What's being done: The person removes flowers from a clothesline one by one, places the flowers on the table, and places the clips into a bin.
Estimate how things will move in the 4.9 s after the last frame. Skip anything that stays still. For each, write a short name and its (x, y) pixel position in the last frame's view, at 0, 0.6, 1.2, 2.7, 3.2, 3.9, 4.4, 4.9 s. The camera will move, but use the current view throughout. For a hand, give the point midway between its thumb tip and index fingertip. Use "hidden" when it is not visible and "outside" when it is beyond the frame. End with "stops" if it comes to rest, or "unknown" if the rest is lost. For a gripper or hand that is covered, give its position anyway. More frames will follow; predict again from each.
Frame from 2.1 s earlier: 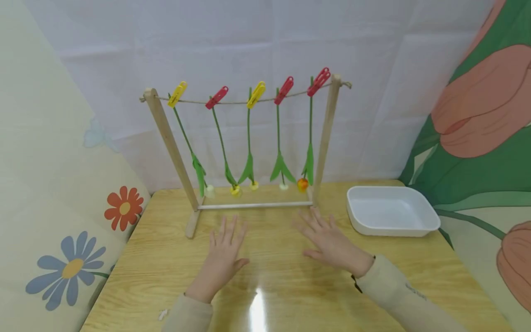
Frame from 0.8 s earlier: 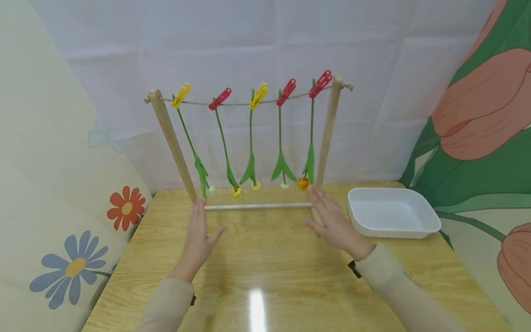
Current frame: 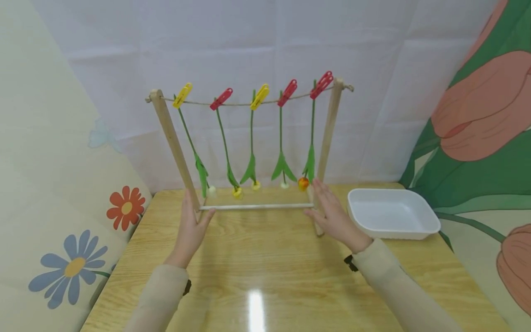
left hand: (200, 199) (194, 187) (190, 177) (167, 153) (167, 148) (175, 147) stops
right hand: (313, 196) (315, 187) (319, 180) (329, 156) (332, 141) (330, 143) stops

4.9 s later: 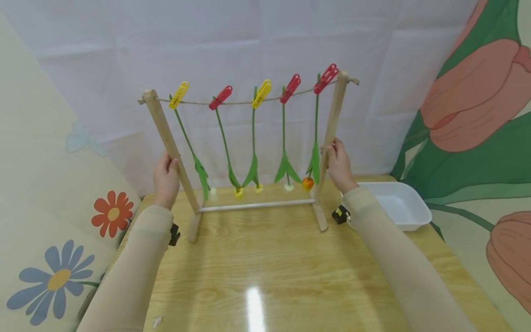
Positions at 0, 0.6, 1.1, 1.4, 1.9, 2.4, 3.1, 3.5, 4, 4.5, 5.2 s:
wooden clothesline rack: (258, 205) (257, 205) (256, 205) (254, 204) (253, 204) (252, 206) (247, 209) stops
left hand: (174, 151) (175, 151) (174, 149) (175, 148) (175, 148) (170, 153) (160, 161) (169, 155) (177, 146) (181, 140) (178, 130)
right hand: (331, 140) (333, 139) (334, 140) (334, 139) (336, 140) (340, 141) (341, 138) (328, 130) (306, 115) (276, 107) (231, 100)

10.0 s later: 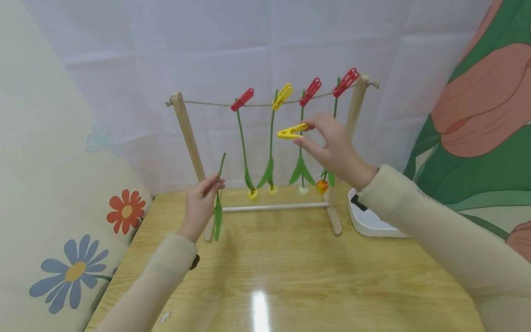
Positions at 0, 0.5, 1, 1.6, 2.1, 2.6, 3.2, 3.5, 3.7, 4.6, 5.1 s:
white tulip: (218, 199) (223, 204) (235, 196) (252, 199) (256, 208) (258, 215) (258, 225) (259, 230) (259, 232) (260, 236) (260, 237)
yellow clothespin: (293, 132) (308, 148) (319, 162) (336, 172) (346, 180) (351, 185) (357, 190) (361, 193) (363, 194) (367, 197) (368, 199)
left hand: (221, 180) (232, 188) (244, 194) (255, 201) (261, 208) (266, 215) (270, 226) (273, 232) (275, 234) (282, 241) (284, 242)
right hand: (300, 134) (316, 151) (328, 165) (345, 177) (356, 183) (359, 188) (367, 193) (369, 195) (370, 196) (376, 198) (376, 199)

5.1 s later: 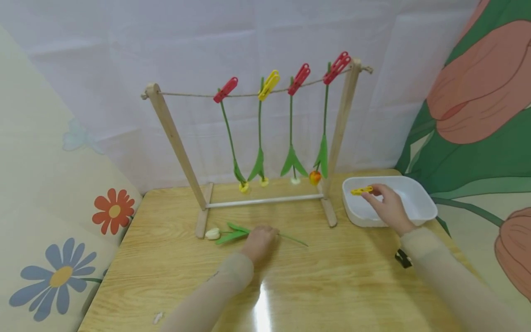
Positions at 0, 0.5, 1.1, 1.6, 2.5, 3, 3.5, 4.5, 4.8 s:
yellow clothespin: (363, 191) (360, 195) (360, 200) (360, 206) (369, 216) stops
left hand: (278, 237) (277, 237) (275, 241) (276, 240) (266, 236) (255, 228) (245, 224) (231, 193) (230, 183)
right hand: (371, 191) (366, 195) (364, 200) (364, 208) (376, 211) (376, 209) (370, 206) (354, 202) (348, 202)

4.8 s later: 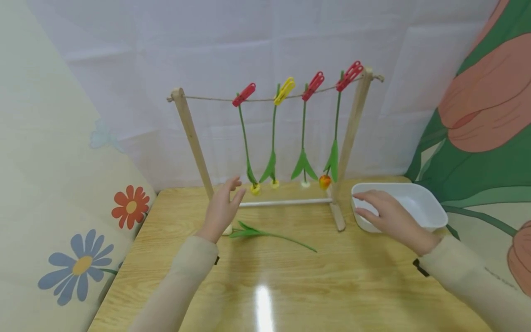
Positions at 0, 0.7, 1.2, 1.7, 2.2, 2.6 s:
left hand: (243, 183) (245, 165) (246, 154) (249, 148) (252, 145) (253, 150)
right hand: (358, 205) (346, 196) (331, 191) (317, 179) (297, 147) (272, 115)

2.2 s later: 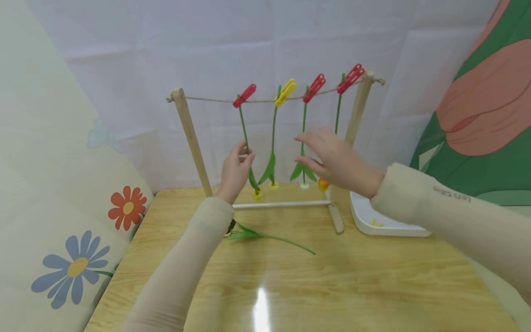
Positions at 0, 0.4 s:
right hand: (298, 149) (274, 117)

